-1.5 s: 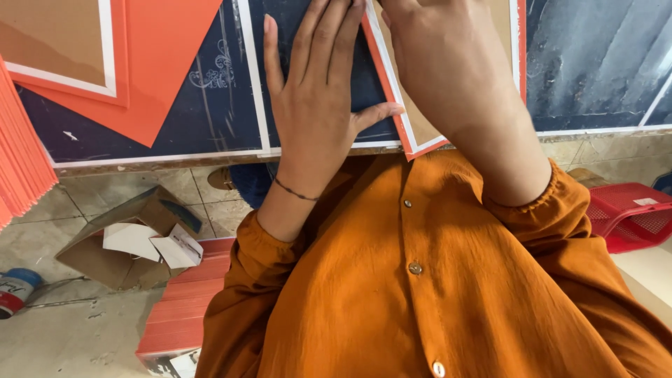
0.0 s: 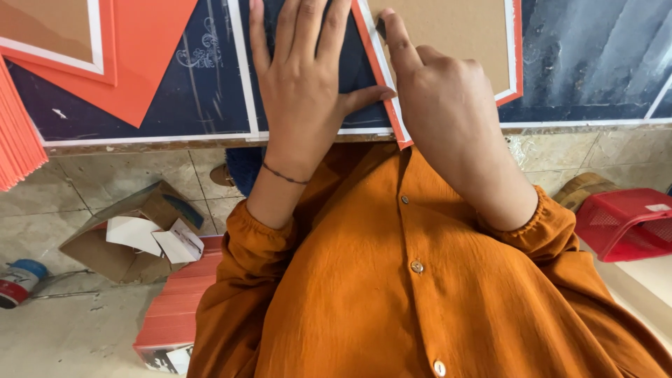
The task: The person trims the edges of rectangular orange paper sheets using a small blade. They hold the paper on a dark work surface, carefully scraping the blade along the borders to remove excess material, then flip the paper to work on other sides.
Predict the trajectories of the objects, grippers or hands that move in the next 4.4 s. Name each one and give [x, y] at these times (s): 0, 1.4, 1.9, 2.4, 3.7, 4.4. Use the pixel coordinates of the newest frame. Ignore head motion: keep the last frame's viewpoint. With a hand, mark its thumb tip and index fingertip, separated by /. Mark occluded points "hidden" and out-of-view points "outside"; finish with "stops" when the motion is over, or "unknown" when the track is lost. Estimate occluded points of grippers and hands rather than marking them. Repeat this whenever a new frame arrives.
orange-bordered brown cardboard sheet: [441, 40] [443, 58] [445, 62] [447, 67] [426, 24] [374, 38]
small blade with white handle: [382, 29] [398, 88] [403, 109] [409, 127] outside [539, 64]
left hand: [408, 91]/outside [391, 52]/outside unknown
right hand: [414, 79]/[395, 12] [440, 134]/[410, 76] [446, 156]/[415, 103] [444, 168]/[419, 117] outside [527, 82]/[533, 37]

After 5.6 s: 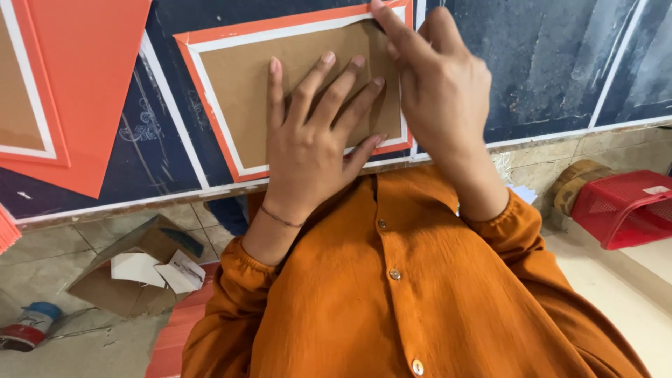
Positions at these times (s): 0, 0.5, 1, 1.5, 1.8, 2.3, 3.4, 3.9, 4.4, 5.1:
small blade with white handle: [386, 34] [410, 50] [393, 42] [401, 55] [395, 51] [405, 43] hidden [395, 33] hidden hidden
left hand: [387, 127]/[381, 81] [392, 130]/[379, 82] [383, 130]/[379, 84] [389, 132]/[377, 86] [385, 130]/[374, 83] [388, 134]/[378, 84] [380, 124]/[375, 81] [381, 127]/[372, 83] [380, 124]/[375, 80] [377, 130]/[369, 90]
right hand: [403, 43]/[381, 4] [397, 41]/[372, 10] [401, 46]/[376, 11] [387, 45]/[356, 16] [375, 45]/[354, 14] [379, 46]/[359, 18] unknown

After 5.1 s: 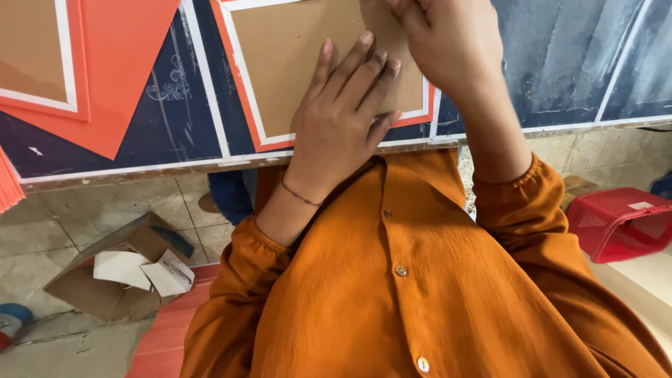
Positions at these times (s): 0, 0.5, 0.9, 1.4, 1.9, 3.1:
left hand: [403, 104]/[397, 64] [390, 110]/[388, 86] [388, 107]/[394, 67] [389, 104]/[390, 83] [390, 107]/[394, 65] [388, 103]/[398, 61]
right hand: outside/[414, 15] [382, 18]/outside [383, 4]/[397, 5] [375, 3]/outside unknown

